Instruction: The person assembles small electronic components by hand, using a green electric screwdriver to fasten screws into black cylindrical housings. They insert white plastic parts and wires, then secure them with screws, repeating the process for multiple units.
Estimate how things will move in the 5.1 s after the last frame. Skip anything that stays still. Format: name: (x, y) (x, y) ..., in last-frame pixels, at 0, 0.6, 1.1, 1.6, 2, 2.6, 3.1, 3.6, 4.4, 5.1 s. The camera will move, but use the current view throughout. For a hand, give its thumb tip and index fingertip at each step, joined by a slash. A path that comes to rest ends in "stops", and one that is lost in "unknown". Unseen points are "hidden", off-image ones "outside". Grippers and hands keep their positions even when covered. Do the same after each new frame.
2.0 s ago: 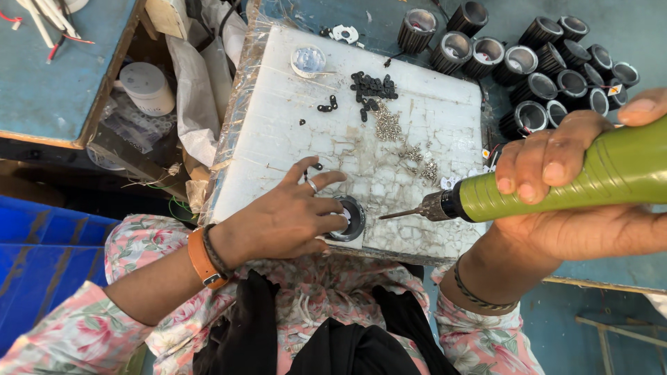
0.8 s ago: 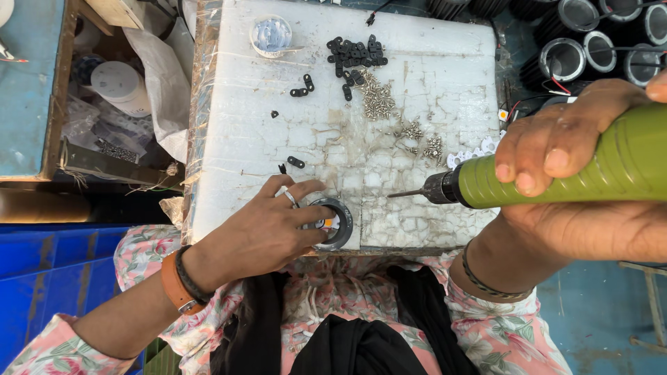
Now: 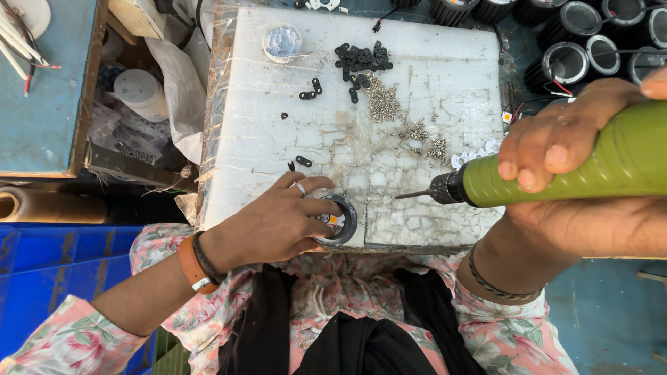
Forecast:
green electric screwdriver: (568, 165) (569, 163) (562, 165) (549, 163) (547, 163) (539, 171) (534, 181) (519, 192) (499, 192) (488, 195)
left hand: (314, 251)/(324, 236) (317, 250)/(331, 238) (315, 249)/(330, 238) (322, 255)/(325, 237) (319, 257)/(324, 240) (321, 273)/(329, 236) (309, 255)/(328, 239) (308, 254)/(329, 238) (314, 248)/(329, 236) (310, 245)/(324, 239)
right hand: outside/(623, 110) outside/(614, 93) outside/(600, 113) outside/(592, 111) outside/(605, 103) (627, 155)/(568, 176) (614, 175)/(577, 175) (591, 192)/(517, 199) (665, 278)/(491, 169) (593, 287)/(471, 163)

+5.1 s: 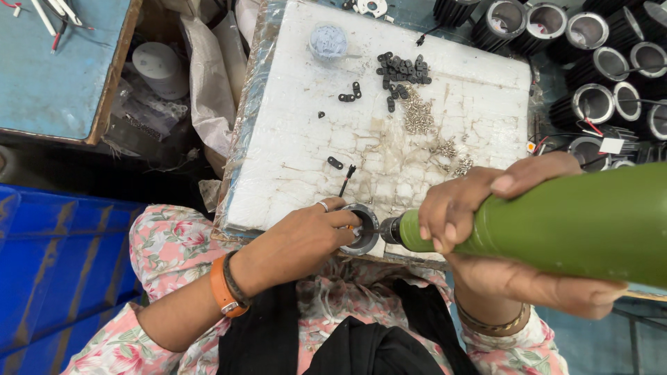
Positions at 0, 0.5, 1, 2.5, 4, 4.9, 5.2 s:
green electric screwdriver: (532, 219) (585, 210) (563, 207) (518, 179) (523, 195) (542, 199) (543, 190)
left hand: (327, 246)/(342, 242) (334, 252)/(351, 238) (362, 257)/(371, 198) (365, 261)/(373, 206) (361, 263)/(370, 213) (357, 262)/(366, 200) (356, 261)/(364, 201)
right hand: (633, 313)/(512, 188) outside/(632, 214) outside/(549, 182) (654, 253)/(505, 146) outside/(531, 149) (639, 285)/(499, 163) (665, 273)/(511, 156)

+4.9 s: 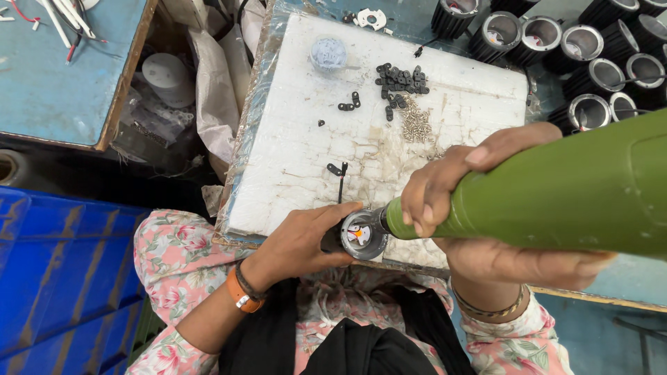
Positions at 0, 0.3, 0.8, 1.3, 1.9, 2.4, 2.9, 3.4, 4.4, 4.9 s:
green electric screwdriver: (526, 196) (527, 187) (522, 194) (526, 182) (539, 170) (536, 168) (537, 168) (548, 164) (578, 218) (577, 225)
left hand: (352, 263)/(361, 202) (352, 263)/(360, 203) (352, 261)/(358, 202) (351, 261)/(359, 203) (353, 261)/(359, 202) (353, 261)/(359, 202) (354, 262)/(359, 202) (354, 261)/(359, 202) (361, 255)/(358, 215) (356, 248)/(353, 247)
right hand: (618, 277)/(486, 162) (642, 264)/(498, 156) (573, 263)/(465, 163) (586, 259)/(473, 151) (626, 247)/(489, 139) (599, 244)/(478, 140) (590, 245)/(473, 143) (636, 238)/(494, 138) outside/(589, 169) outside/(635, 173)

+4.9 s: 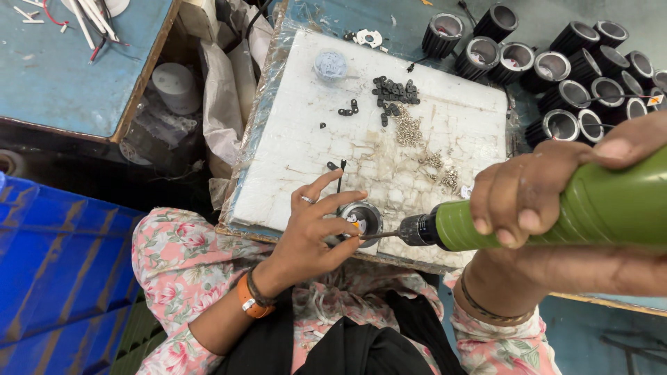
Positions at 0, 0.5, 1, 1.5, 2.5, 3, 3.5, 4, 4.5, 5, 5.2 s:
green electric screwdriver: (552, 208) (547, 203) (541, 196) (573, 196) (551, 203) (545, 201) (528, 199) (515, 192) (501, 176) (492, 183) (500, 196)
black cylindrical lamp housing with LED and wire: (360, 223) (360, 223) (360, 223) (364, 226) (353, 233) stops
left hand: (355, 243)/(352, 242) (356, 244)/(354, 242) (358, 242)/(353, 240) (382, 253)/(363, 195) (344, 262)/(347, 246) (333, 261)/(347, 245) (335, 256)/(339, 245) (333, 258)/(339, 249) (336, 259)/(341, 249) (333, 265)/(337, 256) (334, 265)/(338, 256)
right hand: outside/(594, 159) outside/(591, 147) outside/(569, 164) outside/(638, 159) (641, 187)/(555, 195) outside/(571, 157) (618, 219)/(526, 163) (644, 260)/(509, 170) (580, 234)/(480, 148) (534, 236)/(440, 166) (536, 259)/(445, 174)

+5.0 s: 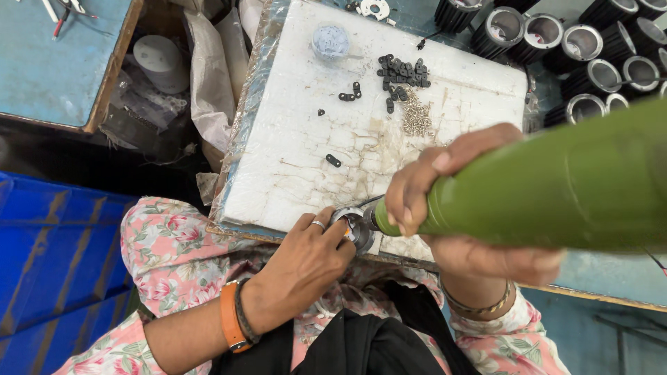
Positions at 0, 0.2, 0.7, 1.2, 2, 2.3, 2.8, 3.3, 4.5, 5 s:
green electric screwdriver: (516, 194) (525, 210) (594, 222) (550, 250) (522, 232) (505, 253) (542, 216) (611, 87) hidden hidden
black cylindrical lamp housing with LED and wire: (350, 230) (351, 230) (353, 235) (357, 235) (354, 232) (356, 231) (359, 235) stops
left hand: (331, 263)/(335, 253) (332, 263)/(336, 253) (348, 264)/(368, 212) (363, 260)/(363, 201) (361, 258)/(352, 199) (363, 262)/(353, 198) (362, 259)/(358, 204) (359, 262)/(364, 220) (358, 263)/(343, 243) (357, 261)/(346, 235)
right hand: (567, 266)/(453, 168) (566, 290)/(459, 177) outside outside/(586, 210) outside/(544, 205) outside/(538, 238) outside/(568, 191) (665, 88)/outside (361, 256)/(357, 230) (353, 260)/(359, 222)

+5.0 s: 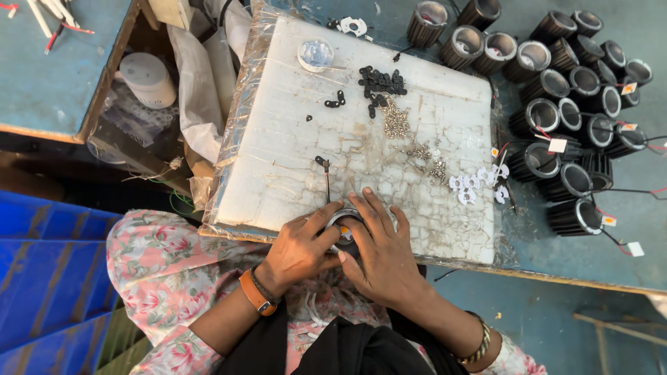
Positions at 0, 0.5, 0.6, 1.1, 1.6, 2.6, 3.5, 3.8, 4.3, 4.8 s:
black cylindrical lamp housing with LED and wire: (347, 231) (343, 231) (343, 233) (346, 232) (338, 237) (350, 271) (363, 255) (344, 231) (342, 243) (332, 257)
left hand: (344, 257)/(334, 232) (337, 251)/(333, 232) (337, 251)/(337, 224) (338, 259)/(345, 217) (344, 263)/(329, 233) (372, 306)/(351, 258) (359, 287)/(353, 240) (350, 260)/(339, 218) (343, 267)/(336, 246) (333, 274)/(330, 253)
right hand: (341, 254)/(345, 219) (336, 259)/(347, 225) (336, 257)/(348, 223) (338, 259)/(346, 238) (358, 264)/(361, 249) (362, 272)/(368, 225) (357, 268)/(354, 263) (340, 262)/(331, 275) (337, 267)/(326, 280) (336, 271)/(331, 288)

